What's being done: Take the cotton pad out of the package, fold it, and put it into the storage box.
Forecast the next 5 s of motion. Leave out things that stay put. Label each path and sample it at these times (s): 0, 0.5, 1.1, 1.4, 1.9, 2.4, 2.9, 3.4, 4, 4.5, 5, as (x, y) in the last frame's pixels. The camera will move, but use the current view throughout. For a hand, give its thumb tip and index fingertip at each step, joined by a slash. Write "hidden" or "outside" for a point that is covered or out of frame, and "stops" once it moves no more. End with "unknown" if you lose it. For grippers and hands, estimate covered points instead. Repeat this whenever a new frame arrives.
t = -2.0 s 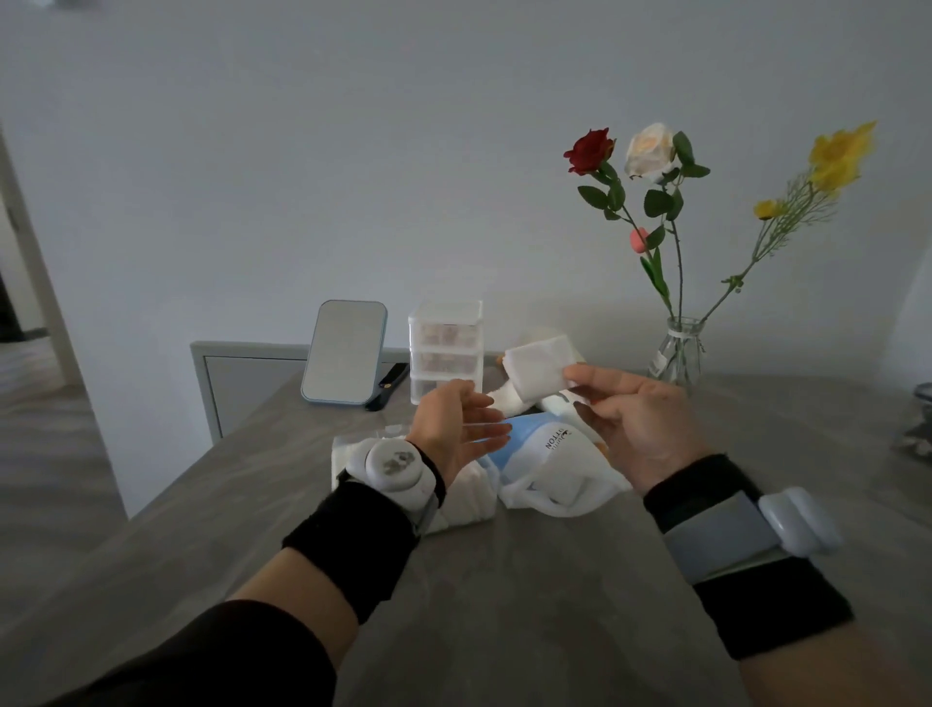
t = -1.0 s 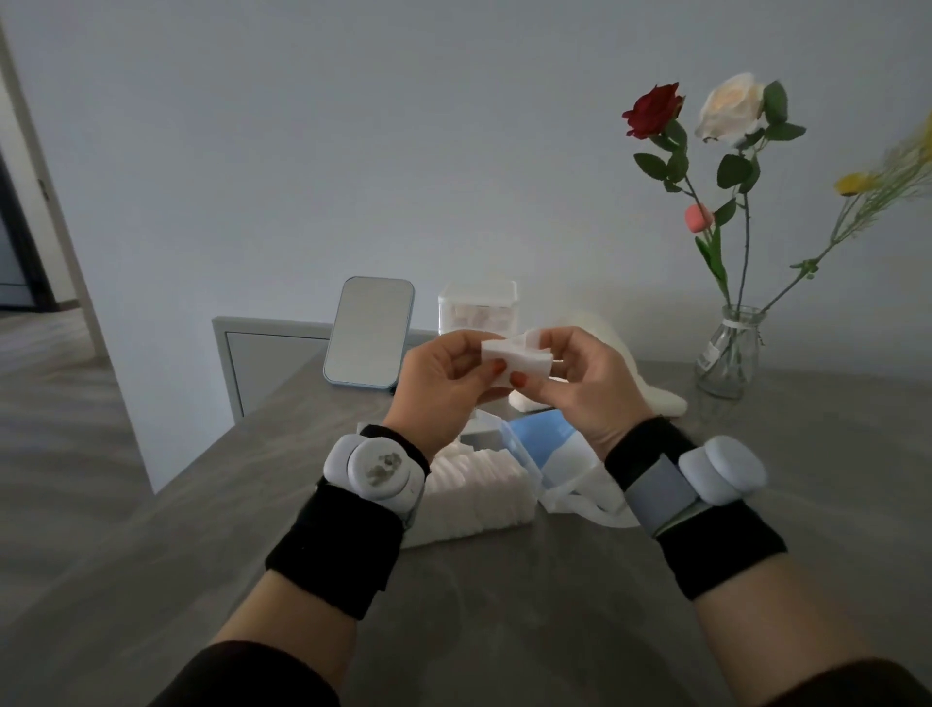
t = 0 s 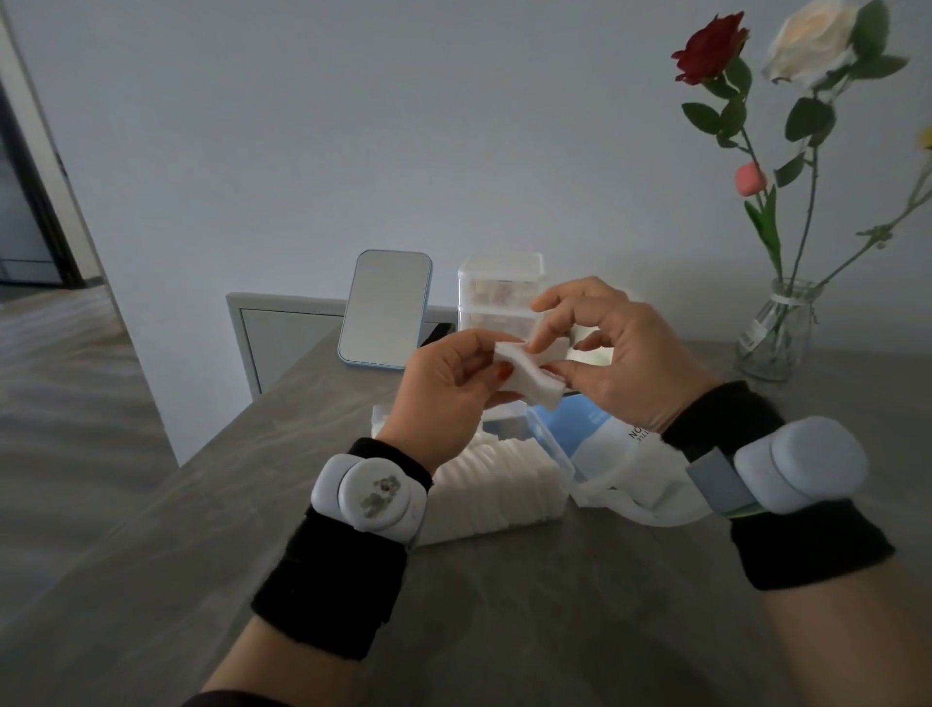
white square cotton pad: (530, 370) (515, 358) (516, 353) (518, 362) (492, 355) (508, 362) (541, 362) (523, 396) (499, 401) (474, 411) (477, 411)
left hand: (502, 368)/(520, 350) (485, 356)/(502, 342) (492, 352)/(506, 347) (489, 330)/(497, 360) (456, 315)/(459, 363) (470, 318)/(479, 367) (411, 332)/(424, 350) (450, 336)/(441, 376) (478, 419)/(500, 422) (474, 418)/(469, 381) (474, 426)/(470, 383)
right hand: (533, 369)/(535, 348) (558, 340)/(562, 330) (523, 324)/(528, 336) (504, 322)/(515, 339) (562, 311)/(551, 329) (484, 346)/(487, 354) (544, 354)/(547, 365) (528, 389)/(538, 397) (507, 385)/(518, 378) (490, 400)/(496, 404) (490, 414)/(499, 422)

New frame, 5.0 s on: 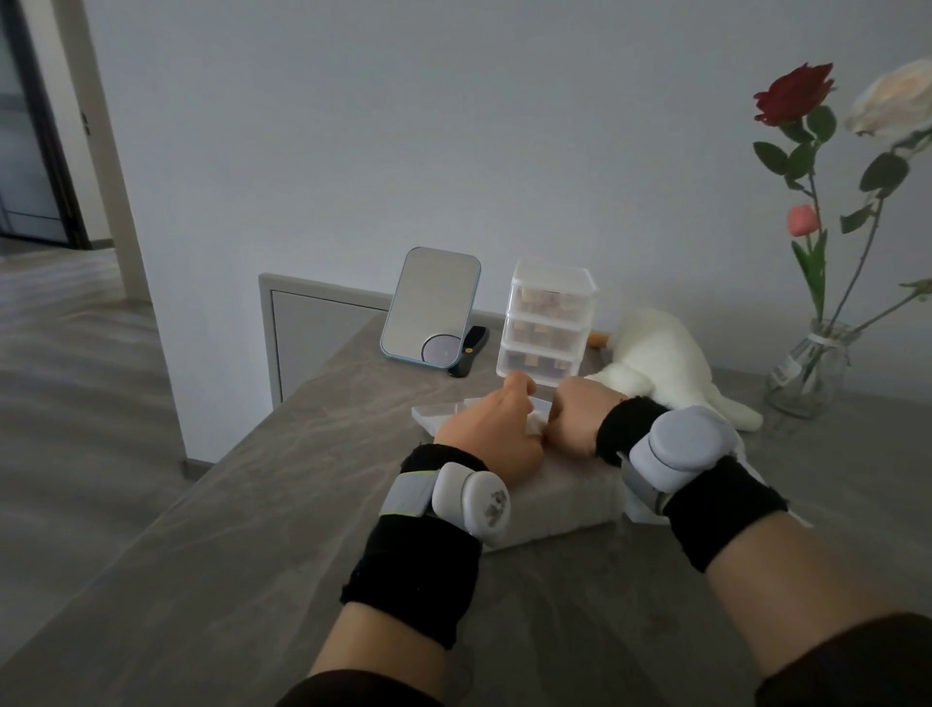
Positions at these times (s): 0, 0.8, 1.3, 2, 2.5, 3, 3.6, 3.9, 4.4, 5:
blue and white cotton pad package: (692, 474) (692, 474) (692, 474) (692, 474) (692, 474) (686, 455) (659, 437) (652, 434) stops
left hand: (538, 433)/(534, 391) (517, 426)/(538, 403) (521, 424)/(540, 407) (529, 415)/(547, 411) (657, 431)/(635, 437) (673, 463)/(654, 476) (676, 460)/(660, 471) (676, 470)/(666, 484) (671, 478)/(660, 488) (671, 467)/(656, 479)
right hand: (550, 423)/(562, 432) (554, 418)/(550, 430) (550, 416)/(551, 441) (612, 392)/(595, 396) (788, 478)/(773, 502) (729, 510)/(716, 456) (690, 482)/(709, 471) (664, 466)/(687, 461) (668, 472)/(702, 461) (677, 469)/(677, 466)

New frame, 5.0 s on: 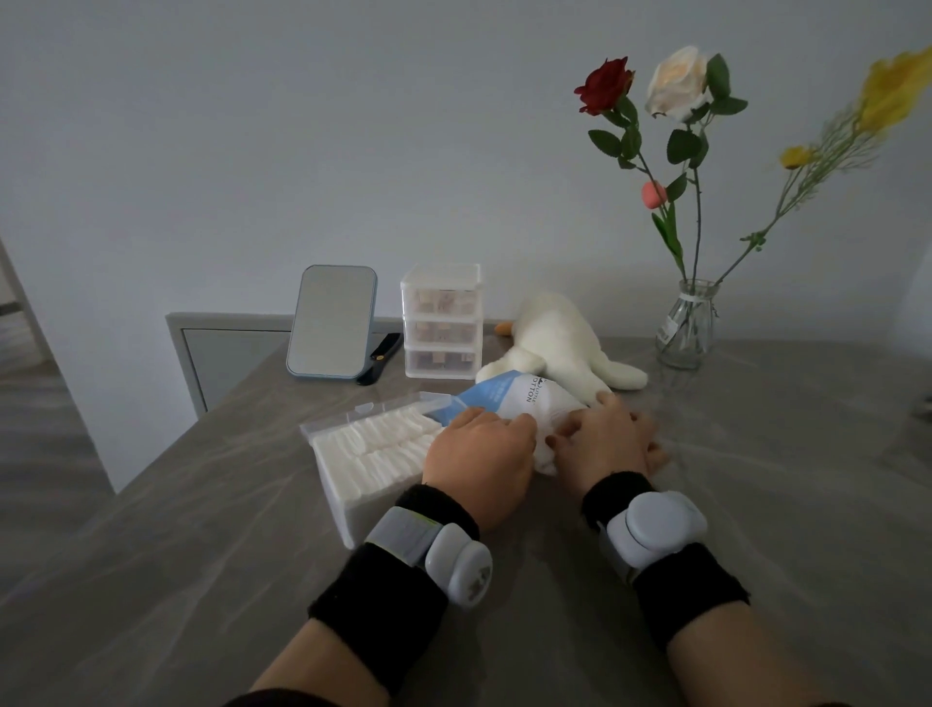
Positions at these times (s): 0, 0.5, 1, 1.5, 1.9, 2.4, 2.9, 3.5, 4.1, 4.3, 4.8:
white square cotton pad: hidden (560, 414) (520, 376) (527, 400) (517, 375) (504, 361) (453, 349) (430, 365) (434, 400) (431, 408) (420, 419)
blue and white cotton pad package: (524, 407) (512, 408) (520, 443) stops
left hand: (529, 433)/(519, 445) (521, 425)/(507, 435) (516, 372)/(521, 381) (503, 379)/(516, 404) (508, 378)/(510, 381) (483, 377)/(484, 378) (397, 313)/(398, 361) (413, 409)/(439, 425) (396, 412)/(435, 420) (389, 412)/(423, 411) (403, 422)/(420, 392)
right hand: (550, 434)/(551, 431) (571, 388)/(573, 393) (553, 372)/(550, 372) (555, 360)/(540, 389) (522, 378)/(519, 390) (525, 369)/(521, 387) (469, 339)/(478, 345) (447, 364)/(450, 363) (442, 400)/(448, 406) (440, 411)/(449, 412) (434, 418)/(436, 435)

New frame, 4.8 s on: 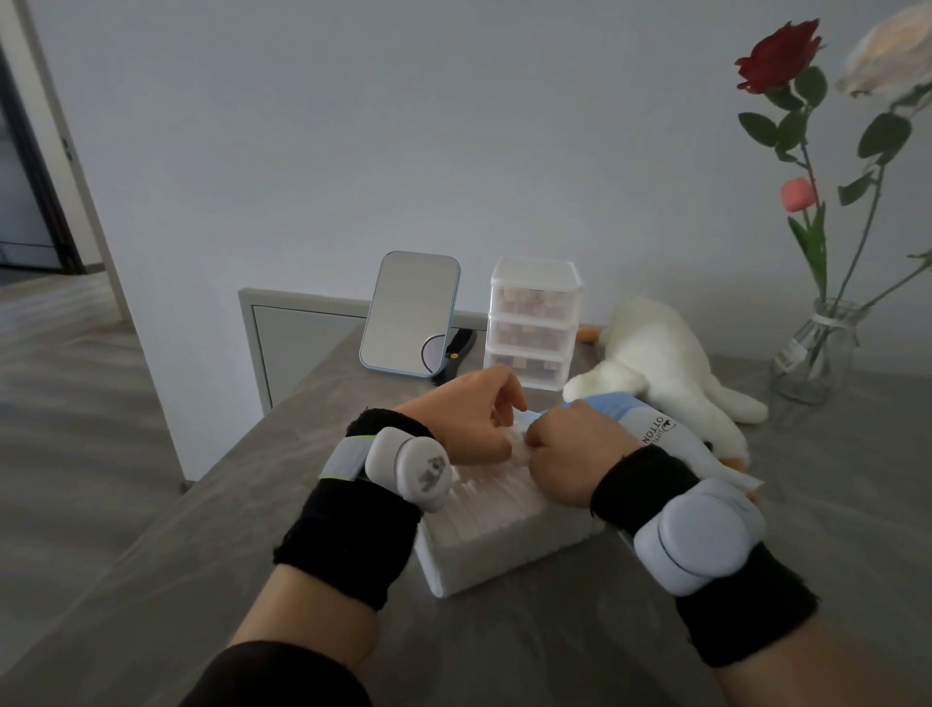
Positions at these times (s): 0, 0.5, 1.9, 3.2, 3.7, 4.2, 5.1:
blue and white cotton pad package: (652, 434) (652, 434) (652, 434) (779, 478) (793, 462) (843, 464) (829, 464)
left hand: (503, 444)/(521, 410) (506, 442)/(536, 405) (506, 431)/(527, 436) (716, 502)/(655, 472) (698, 400)/(680, 418) (760, 456)/(746, 469) (773, 467)/(754, 478)
right hand: (538, 443)/(537, 462) (526, 445)/(530, 459) (578, 420)/(541, 411) (769, 502)/(716, 500) (708, 457)/(723, 405) (737, 469)/(725, 469) (748, 472)/(732, 475)

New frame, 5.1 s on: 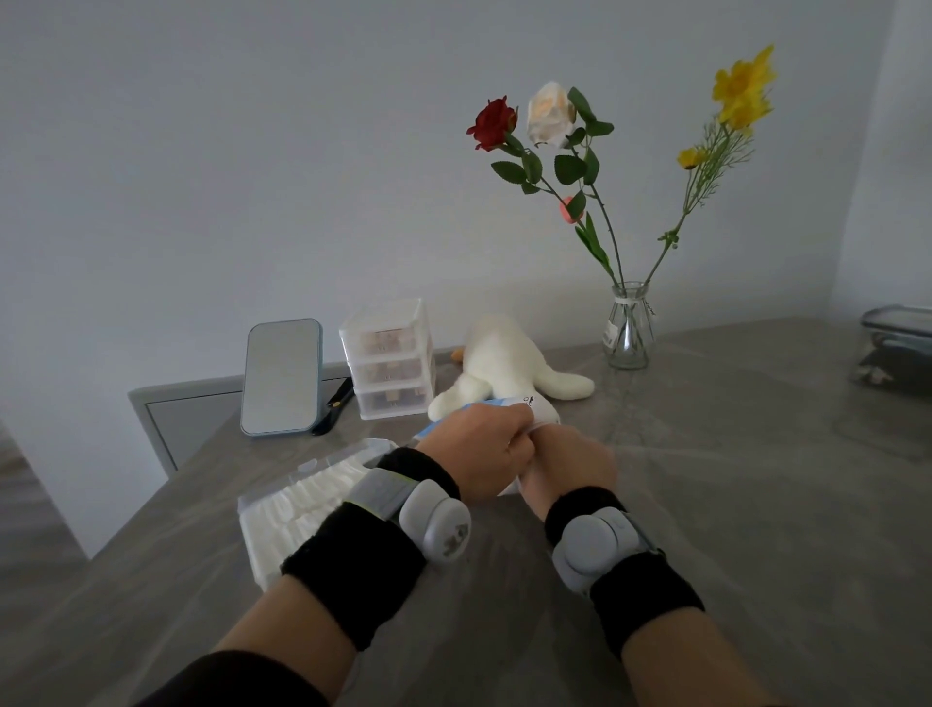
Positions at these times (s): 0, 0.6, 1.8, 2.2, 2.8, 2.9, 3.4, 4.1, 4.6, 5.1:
white square cotton pad: hidden hidden (493, 384) (495, 405) (482, 407) (479, 408) (498, 382) (381, 426) (367, 420) (361, 441)
blue and white cotton pad package: (517, 420) (514, 412) (441, 449) stops
left hand: (524, 432)/(511, 444) (499, 417)/(486, 438) (483, 374)/(492, 389) (470, 358)/(476, 390) (450, 358)/(457, 385) (448, 358)/(455, 385) (384, 369)/(387, 379) (312, 408)/(316, 408) (367, 460)/(374, 472) (359, 460)/(344, 480)
right hand: (528, 440)/(524, 445) (505, 432)/(505, 426) (510, 375)/(523, 365) (491, 381)/(500, 391) (501, 374)/(493, 387) (474, 397)/(478, 407) (514, 376)/(511, 386) (384, 400)/(393, 411) (379, 413)/(379, 405) (369, 434)/(376, 433)

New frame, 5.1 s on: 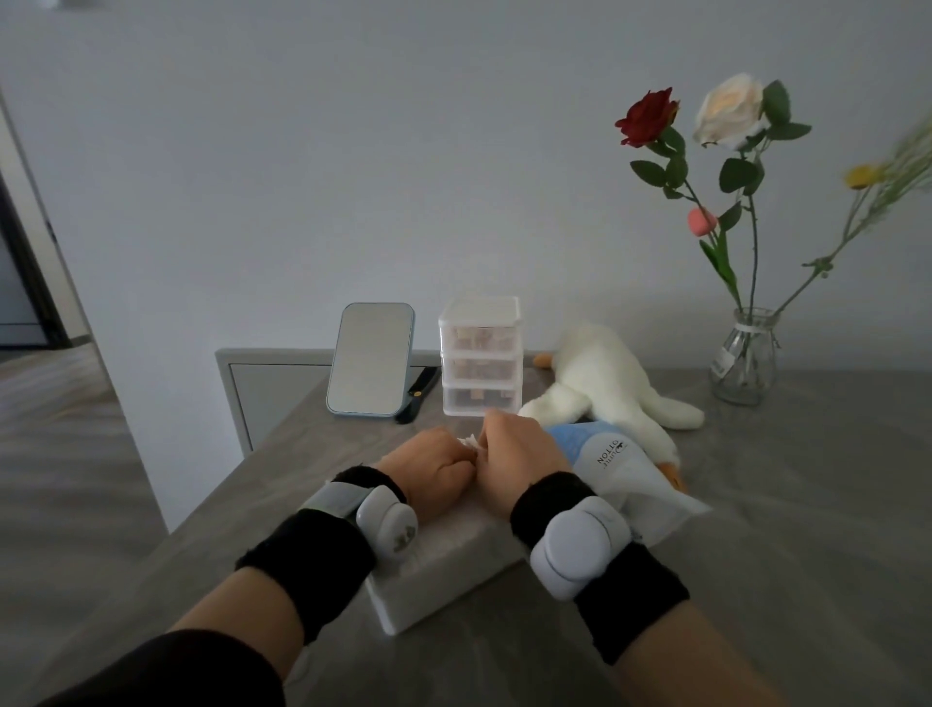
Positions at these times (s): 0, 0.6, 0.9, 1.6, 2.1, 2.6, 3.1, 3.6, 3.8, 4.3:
white square cotton pad: (470, 443) (471, 456) (463, 463) (459, 454) (456, 453) hidden hidden hidden hidden hidden
blue and white cotton pad package: (619, 471) (619, 471) (619, 471) (619, 471) (619, 471) (619, 471) (643, 491) (643, 462) (652, 457) (640, 463)
left hand: (471, 464)/(449, 481) (427, 460)/(461, 457) (419, 458)/(456, 443) (440, 462)/(467, 441) (458, 458)/(470, 450) (464, 444)/(475, 465) (628, 473)/(574, 481) (585, 462)/(574, 485) (602, 464)/(591, 476) (623, 485)/(604, 500)
right hand: (481, 437)/(485, 437) (469, 471)/(472, 471) (470, 473)/(473, 471) (442, 485)/(446, 496) (458, 482)/(461, 452) (639, 491)/(611, 513) (673, 515)/(625, 477) (638, 480)/(618, 473) (617, 486)/(601, 472) (613, 503)/(620, 488)

